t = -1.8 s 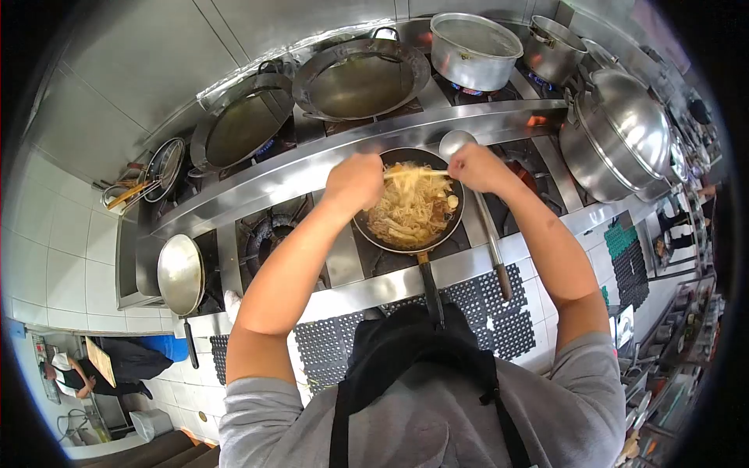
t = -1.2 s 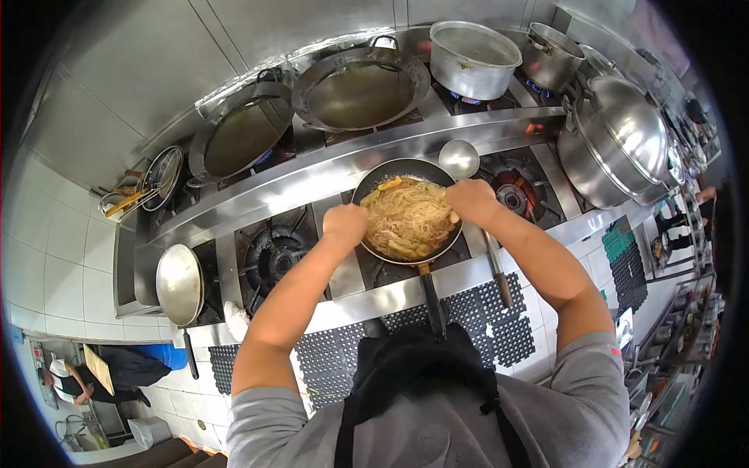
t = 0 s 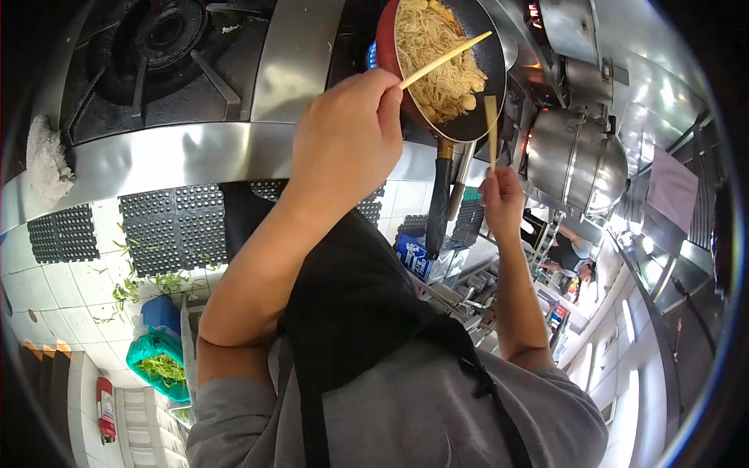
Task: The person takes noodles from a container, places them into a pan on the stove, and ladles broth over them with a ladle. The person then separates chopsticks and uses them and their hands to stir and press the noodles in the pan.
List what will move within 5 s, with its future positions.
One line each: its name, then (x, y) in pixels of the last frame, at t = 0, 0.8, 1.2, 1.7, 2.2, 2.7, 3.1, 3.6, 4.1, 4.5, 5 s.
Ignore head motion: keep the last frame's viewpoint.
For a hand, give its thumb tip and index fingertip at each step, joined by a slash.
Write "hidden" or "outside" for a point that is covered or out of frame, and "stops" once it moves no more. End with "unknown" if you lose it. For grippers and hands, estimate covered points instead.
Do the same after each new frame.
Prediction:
wooden chopstick: (435, 64) (338, 358) (286, 316) (295, 315) (298, 313) (295, 311) (295, 311) (295, 312) (290, 311) (320, 300) (532, 224)
wooden chopstick: (493, 146) (341, 359) (289, 316) (298, 314) (301, 312) (298, 310) (298, 310) (297, 311) (293, 310) (323, 299) (527, 230)
left hand: (395, 92)/(389, 93) (323, 370)/(313, 354) (288, 312)/(289, 311) (295, 313)/(296, 311) (299, 311)/(299, 309) (297, 310)/(297, 308) (298, 312)/(298, 309) (295, 311)/(294, 309) (294, 310)/(294, 310) (332, 305)/(331, 296) (527, 234)/(524, 227)
right hand: (490, 173)/(487, 175) (424, 306)/(417, 296) (463, 186)/(466, 183) (459, 173)/(455, 169) (470, 174)/(470, 175) (467, 175)/(471, 175) (469, 175)/(470, 174) (469, 175)/(471, 174) (427, 245)/(427, 237) (419, 259)/(417, 248) (512, 254)/(508, 251)

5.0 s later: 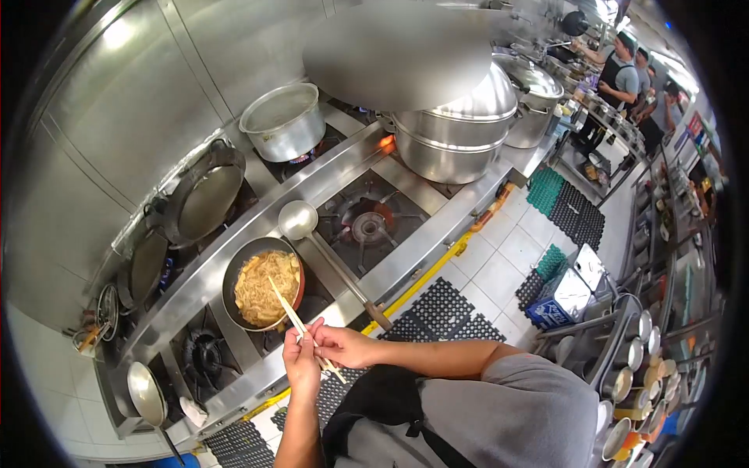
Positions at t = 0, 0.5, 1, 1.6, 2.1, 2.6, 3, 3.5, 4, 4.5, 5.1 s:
wooden chopstick: (298, 325) (225, 319) hidden hidden hidden hidden hidden hidden hidden hidden hidden
wooden chopstick: (304, 330) (337, 268) hidden hidden hidden hidden hidden hidden hidden hidden hidden
noodles: (266, 288) (266, 288) (276, 285) (272, 292) (278, 289) stops
left hand: (305, 332)/(308, 327) (225, 337)/(228, 332) (246, 318)/(247, 317) (228, 312)/(228, 312) (242, 310)/(243, 309) (249, 312)/(250, 312) (248, 298)/(249, 299) (238, 309)/(240, 309) (241, 307)/(243, 307) (226, 310)/(229, 310) (224, 292)/(226, 292)
right hand: (317, 350)/(318, 349) (354, 269)/(348, 266) (279, 259)/(285, 260) (253, 274)/(257, 270) (253, 281)/(255, 279) (253, 279)/(256, 279) (267, 277)/(270, 277) (272, 275)/(273, 272) (279, 268)/(282, 267) (277, 259)/(280, 258) (258, 252)/(262, 251)

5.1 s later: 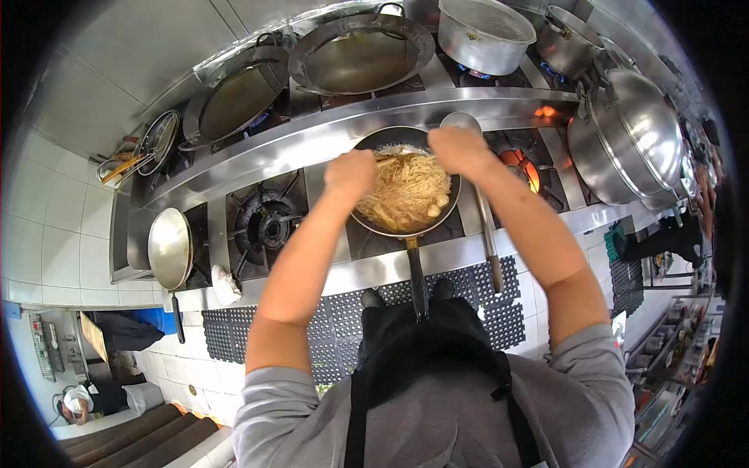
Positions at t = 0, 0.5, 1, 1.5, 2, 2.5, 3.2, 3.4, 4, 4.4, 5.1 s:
wooden chopstick: hidden hidden hidden hidden hidden (430, 155) (438, 150) (440, 149) hidden hidden (447, 165)
left hand: (364, 172)/(363, 171) (379, 179)/(378, 179) (387, 180)/(387, 177) (375, 178)/(373, 177) (348, 194)/(348, 192) (336, 202)/(334, 202) (374, 201)/(370, 201) (342, 194)/(340, 196) (380, 194)/(378, 195) (367, 173)/(365, 169) (357, 199)/(356, 194)
right hand: (443, 151)/(443, 151) (432, 170)/(433, 170) (431, 168)/(430, 168) (431, 165)/(429, 163) (431, 171)/(429, 167) (438, 155)/(437, 155) (410, 176)/(409, 172) (447, 141)/(445, 140) (416, 163)/(412, 160) (423, 149)/(421, 147) (459, 157)/(457, 155)

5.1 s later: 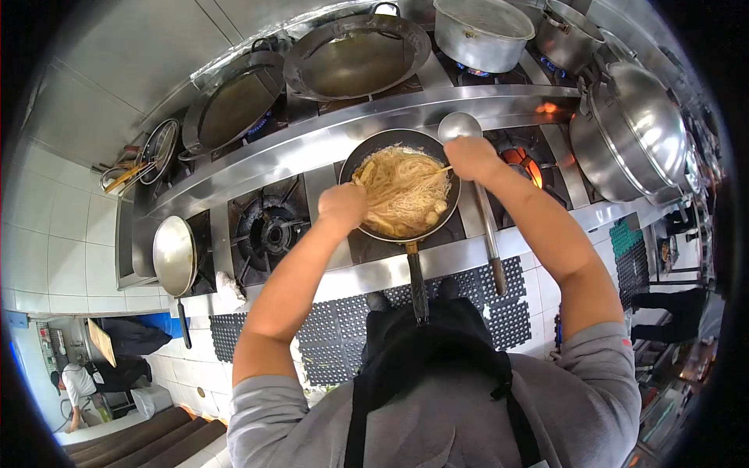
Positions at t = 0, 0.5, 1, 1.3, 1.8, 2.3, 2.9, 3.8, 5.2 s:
wooden chopstick: (365, 206) (364, 194) (362, 180) (362, 213) (352, 248) (375, 241) (388, 258) (404, 308) (482, 320)
wooden chopstick: (446, 168) (450, 171) (427, 163) (450, 183) (453, 195) (371, 259) (392, 260) (407, 309) (485, 322)
left hand: (355, 205)/(355, 200) (345, 197)/(346, 193) (343, 195)/(342, 192) (342, 225)/(342, 223) (350, 270)/(353, 270) (381, 264)/(391, 267) (403, 279)/(413, 276) (400, 339)/(411, 349) (437, 271)/(436, 287)
right hand: (458, 160)/(455, 157) (458, 162)/(457, 160) (445, 156)/(445, 156) (471, 177)/(471, 177) (481, 209)/(480, 212) (406, 290)/(408, 282) (418, 313)/(414, 315) (387, 357)/(381, 362) (460, 351)/(453, 353)

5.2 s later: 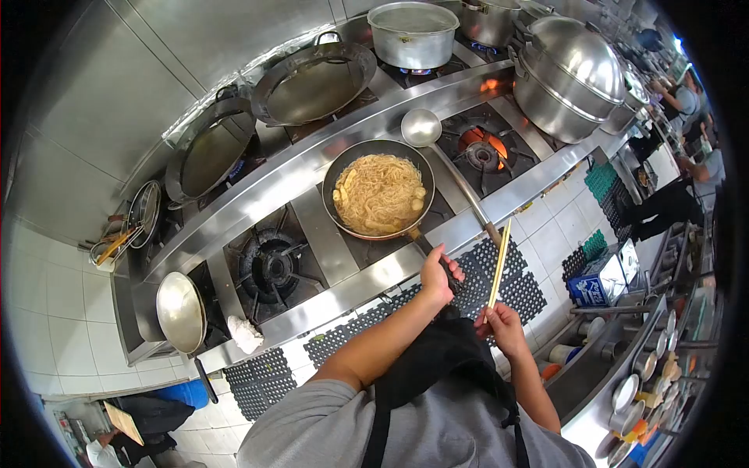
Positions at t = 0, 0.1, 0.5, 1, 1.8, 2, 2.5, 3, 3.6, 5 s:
wooden chopstick: (496, 275) (499, 271) (493, 267) (480, 300) (586, 375) (596, 343) (541, 174) (274, 197) (259, 162) (261, 163)
wooden chopstick: (500, 275) (503, 271) (497, 267) (484, 301) (585, 378) (596, 344) (545, 174) (279, 196) (262, 161) (264, 162)
left hand: (440, 245)/(443, 260) (439, 244)/(442, 260) (433, 258)/(445, 265) (473, 331)/(484, 327) (545, 376)/(543, 380) (562, 349)/(561, 353) (501, 201)/(508, 205) (285, 204)/(294, 206) (278, 171)/(282, 174) (337, 286)/(351, 292)
right hand: (487, 310)/(481, 315) (491, 307)/(485, 312) (488, 303)/(482, 308) (464, 338)/(457, 343) (533, 379)/(524, 380) (549, 367)/(543, 365) (555, 350)/(548, 349) (528, 339)/(522, 338) (472, 355)/(468, 357) (439, 387)/(438, 387)

